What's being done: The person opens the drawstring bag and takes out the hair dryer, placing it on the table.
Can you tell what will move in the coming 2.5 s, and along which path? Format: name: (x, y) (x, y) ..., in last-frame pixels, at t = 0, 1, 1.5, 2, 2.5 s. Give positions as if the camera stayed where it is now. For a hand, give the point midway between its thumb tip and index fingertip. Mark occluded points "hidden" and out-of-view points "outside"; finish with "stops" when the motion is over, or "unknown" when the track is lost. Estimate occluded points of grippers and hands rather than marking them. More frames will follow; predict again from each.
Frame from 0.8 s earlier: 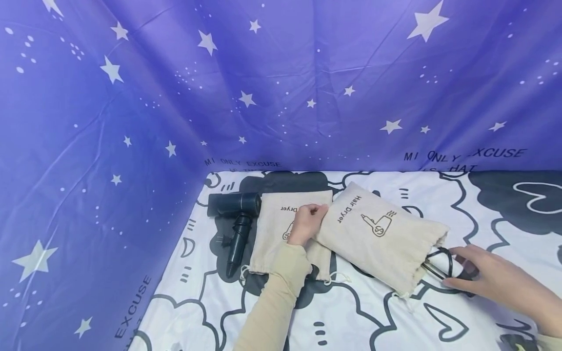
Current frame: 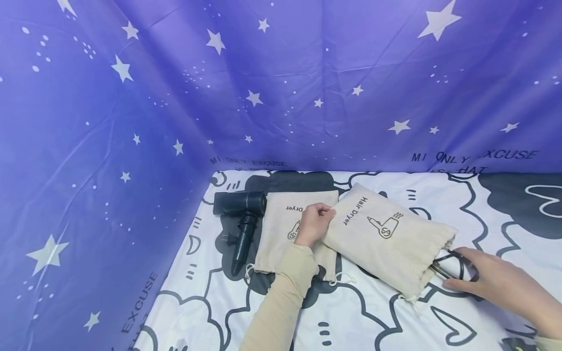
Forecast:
white hair dryer with black cord: (450, 266) (455, 262) (456, 261) (463, 263) (461, 261)
right hand: (460, 267) (472, 267) (472, 266) (482, 269) (480, 270)

